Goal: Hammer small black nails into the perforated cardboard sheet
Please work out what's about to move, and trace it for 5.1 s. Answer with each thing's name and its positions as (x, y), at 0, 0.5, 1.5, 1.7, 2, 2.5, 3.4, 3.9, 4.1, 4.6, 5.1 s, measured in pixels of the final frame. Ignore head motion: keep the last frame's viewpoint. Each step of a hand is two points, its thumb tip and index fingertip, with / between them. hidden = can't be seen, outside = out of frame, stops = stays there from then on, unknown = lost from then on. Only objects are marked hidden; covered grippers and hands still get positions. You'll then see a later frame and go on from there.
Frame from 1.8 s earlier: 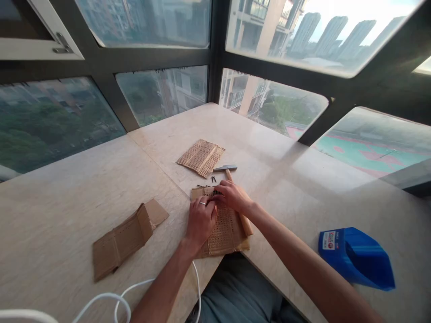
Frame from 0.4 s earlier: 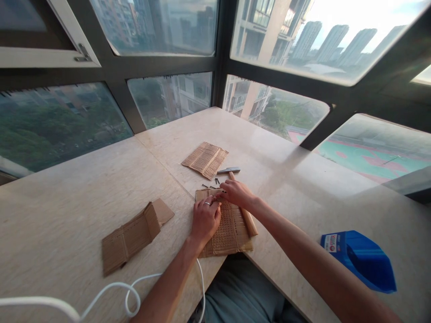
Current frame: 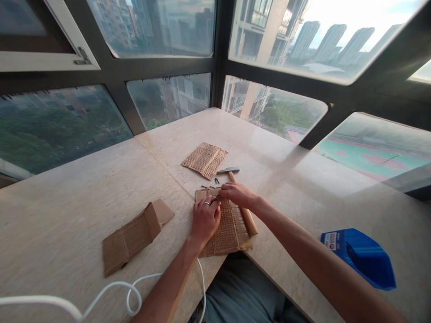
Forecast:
perforated cardboard sheet with white label: (224, 223) (224, 223) (223, 220) (223, 221) (222, 223) (232, 232) (378, 284) (373, 280) (362, 274) (370, 278) (370, 278)
hammer with wooden handle: (239, 196) (239, 196) (242, 193) (244, 190) (249, 191) (256, 203) (253, 200) stops
left hand: (217, 207)/(221, 205) (216, 208)/(222, 204) (210, 203)/(201, 191) (209, 212)/(198, 193) (207, 212)/(195, 189) (229, 220)/(212, 197) (359, 248)/(332, 217) (344, 241)/(331, 219) (342, 238)/(328, 218) (364, 252)/(367, 239) (288, 222)/(282, 214)
right hand: (224, 195)/(224, 200) (218, 178)/(219, 182) (242, 202)/(242, 202) (247, 201)/(246, 202) (252, 203)/(251, 205) (260, 219)/(255, 213) outside/(412, 292) (408, 271)/(402, 254) (371, 248)/(369, 235) (361, 243)/(361, 234) (375, 242)/(366, 232)

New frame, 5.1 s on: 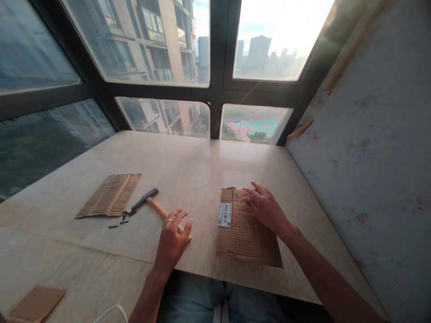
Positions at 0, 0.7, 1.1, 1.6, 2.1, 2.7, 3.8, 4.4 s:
hammer with wooden handle: (162, 211) (162, 211) (162, 211) (161, 217) (160, 217) (251, 210) (293, 226) (293, 229)
small black nail: (113, 226) (113, 226) (113, 226) (107, 233) (106, 232) (197, 212) (253, 189) (252, 191)
left hand: (190, 219)/(189, 214) (156, 235)/(157, 230) (107, 236)/(104, 228) (101, 235)/(109, 234) (102, 227)/(108, 228) (196, 211)/(193, 212) (252, 191)/(255, 188) (251, 193)/(254, 192)
right hand: (246, 197)/(244, 191) (232, 231)/(225, 217) (172, 241)/(169, 229) (176, 235)/(176, 235) (170, 233)/(170, 236) (244, 224)/(238, 216) (286, 238)/(279, 230) (286, 239)/(278, 233)

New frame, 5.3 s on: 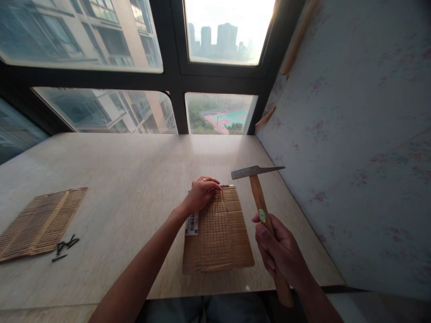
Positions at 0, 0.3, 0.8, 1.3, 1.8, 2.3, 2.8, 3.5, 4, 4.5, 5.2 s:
hammer with wooden handle: (265, 223) (259, 222) (260, 215) (257, 217) (256, 215) (253, 212) (251, 216) (254, 208) stops
right hand: (259, 222)/(254, 224) (252, 225)/(247, 226) (252, 219)/(252, 225) (249, 220)/(251, 229) (247, 217)/(251, 225) (248, 217)/(247, 223) (243, 215)/(245, 223) (242, 206)/(245, 208) (239, 201)/(246, 200) stops

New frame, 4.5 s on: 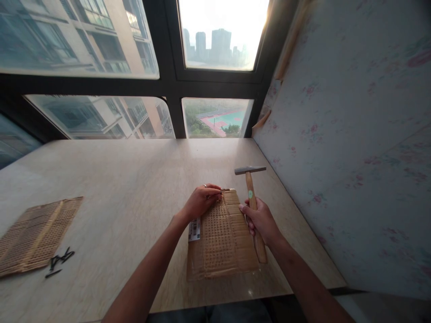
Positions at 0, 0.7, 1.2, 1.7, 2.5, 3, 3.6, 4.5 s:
hammer with wooden handle: (254, 209) (252, 209) (252, 209) (252, 210) (262, 214) (257, 217) stops
right hand: (240, 205)/(246, 202) (238, 206)/(244, 204) (238, 206)/(244, 204) (238, 206)/(244, 204) (258, 219)/(267, 232) (253, 223)/(257, 232) stops

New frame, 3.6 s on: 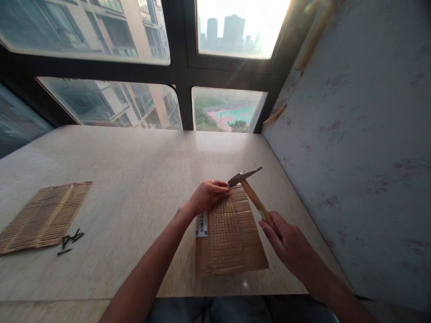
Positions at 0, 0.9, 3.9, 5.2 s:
hammer with wooden handle: (266, 216) (267, 215) (303, 255) (289, 251)
left hand: (230, 194)/(233, 198) (229, 195)/(232, 195) (222, 190)/(222, 190) (226, 192)/(228, 192)
right hand: (261, 222)/(265, 231) (261, 221)/(267, 232) (290, 261)/(295, 280) (277, 255)/(281, 272)

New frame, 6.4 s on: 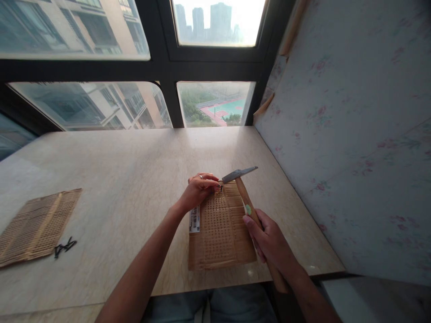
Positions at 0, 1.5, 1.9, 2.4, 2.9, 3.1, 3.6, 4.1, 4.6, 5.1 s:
hammer with wooden handle: (254, 217) (256, 213) (253, 216) (256, 212) (253, 211) (249, 206) (248, 204) (250, 199) (251, 200) (257, 202)
right hand: (245, 216)/(249, 227) (248, 219)/(251, 228) (249, 221)/(252, 230) (251, 218)/(255, 225) (251, 217)/(254, 224) (252, 216)/(255, 223) (257, 213)/(259, 218) (257, 210)/(261, 215) (258, 210)/(261, 215) (262, 213)/(269, 220)

